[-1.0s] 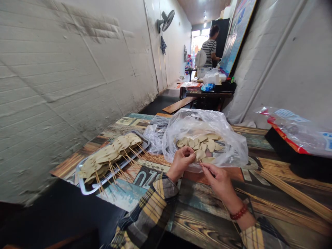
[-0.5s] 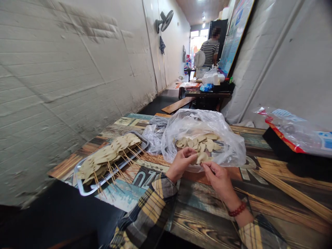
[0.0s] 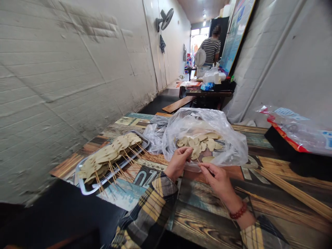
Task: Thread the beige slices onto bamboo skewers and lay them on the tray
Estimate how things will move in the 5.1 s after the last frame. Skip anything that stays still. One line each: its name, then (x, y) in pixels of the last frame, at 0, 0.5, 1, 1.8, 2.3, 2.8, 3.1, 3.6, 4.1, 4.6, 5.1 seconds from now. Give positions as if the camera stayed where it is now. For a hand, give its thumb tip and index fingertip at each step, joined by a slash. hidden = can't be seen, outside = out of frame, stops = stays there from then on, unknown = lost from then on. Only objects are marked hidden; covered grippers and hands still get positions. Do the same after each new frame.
bamboo skewer: (200, 163) (204, 165) (208, 161) (205, 163) (200, 167) stops
thin beige slice: (195, 154) (203, 158) (202, 156) (199, 158) (194, 164) stops
left hand: (194, 149)/(192, 156) (202, 155)/(200, 164) (190, 154)/(191, 154) (191, 150)/(190, 150) (188, 147)/(186, 145) (188, 148)/(187, 145) (189, 148)/(187, 146) (191, 150)/(190, 148) (191, 149)/(188, 149) stops
right hand: (202, 168)/(198, 166) (203, 166)/(200, 167) (209, 162)/(205, 163) (206, 165)/(203, 167) (202, 171)/(198, 171) (202, 171)/(199, 172) (202, 170)/(199, 172) (202, 169)/(199, 171) (202, 170)/(199, 169) stops

